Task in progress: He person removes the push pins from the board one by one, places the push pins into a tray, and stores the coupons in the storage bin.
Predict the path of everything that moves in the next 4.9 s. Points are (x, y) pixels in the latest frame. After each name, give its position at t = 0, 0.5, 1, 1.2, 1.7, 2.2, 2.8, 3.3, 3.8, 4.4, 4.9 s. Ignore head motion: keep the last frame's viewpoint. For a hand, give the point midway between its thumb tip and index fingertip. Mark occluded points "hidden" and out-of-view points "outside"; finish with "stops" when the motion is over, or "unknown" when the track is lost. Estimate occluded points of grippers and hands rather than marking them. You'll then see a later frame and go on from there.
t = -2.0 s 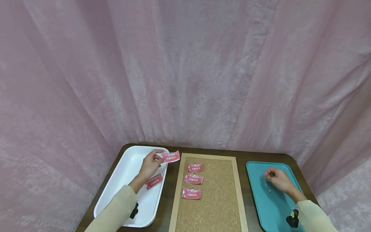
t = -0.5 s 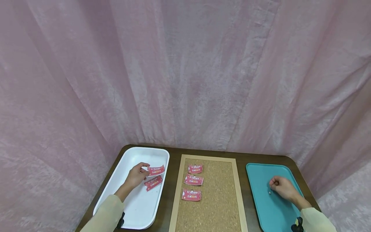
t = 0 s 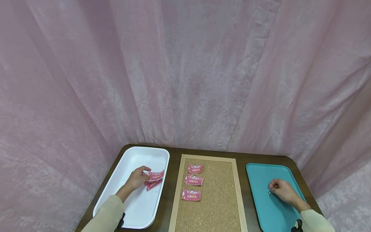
left hand: (149, 173) (149, 176) (147, 174) (147, 173) (151, 169) (156, 167) (161, 167) (163, 168) (168, 169) (173, 170) (174, 171)
right hand: (268, 188) (268, 188) (267, 185) (264, 183) (258, 181) (253, 180) (243, 178) (239, 177) (231, 178) (223, 178) (218, 179)

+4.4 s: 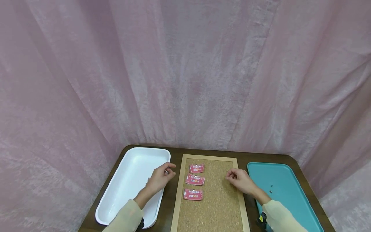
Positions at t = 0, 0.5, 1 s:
right hand: (224, 177) (219, 178) (214, 178)

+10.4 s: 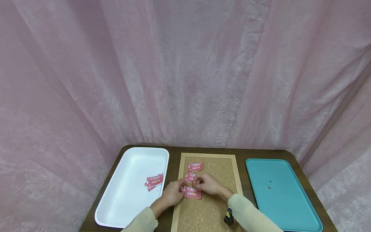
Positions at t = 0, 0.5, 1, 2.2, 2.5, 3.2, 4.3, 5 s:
pink coupon: (192, 193) (191, 189) (191, 186) (181, 176) (179, 175) (165, 174) (155, 173) (154, 175)
small push pin: (194, 186) (199, 184) (202, 182) (216, 179) (220, 178) (236, 176) (255, 177) (262, 178)
left hand: (184, 188) (183, 185) (182, 182) (173, 173) (170, 173) (157, 173) (147, 172) (146, 173)
right hand: (194, 186) (197, 184) (201, 181) (214, 178) (219, 177) (234, 175) (253, 174) (260, 176)

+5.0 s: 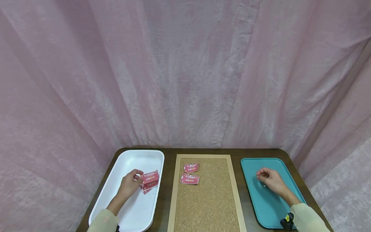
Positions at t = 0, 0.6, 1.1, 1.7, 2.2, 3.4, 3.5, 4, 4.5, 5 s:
small push pin: (257, 177) (261, 181) (261, 183) (262, 184) hidden hidden hidden hidden (263, 183) (263, 183)
left hand: (141, 176) (141, 179) (142, 180) (142, 180) (145, 172) (164, 166) (165, 165) (169, 165) (173, 165) (175, 166)
right hand: (255, 175) (258, 180) (259, 184) (259, 184) (254, 178) (231, 170) (230, 169) (225, 169) (220, 168) (216, 168)

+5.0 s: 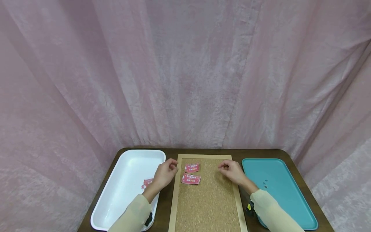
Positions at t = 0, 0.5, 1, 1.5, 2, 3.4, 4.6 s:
left hand: (176, 166) (178, 165) (180, 167) (181, 168) (182, 168) (184, 175) (185, 175)
right hand: (217, 168) (212, 169) (208, 169) (201, 170) (197, 170) (190, 173) (189, 175)

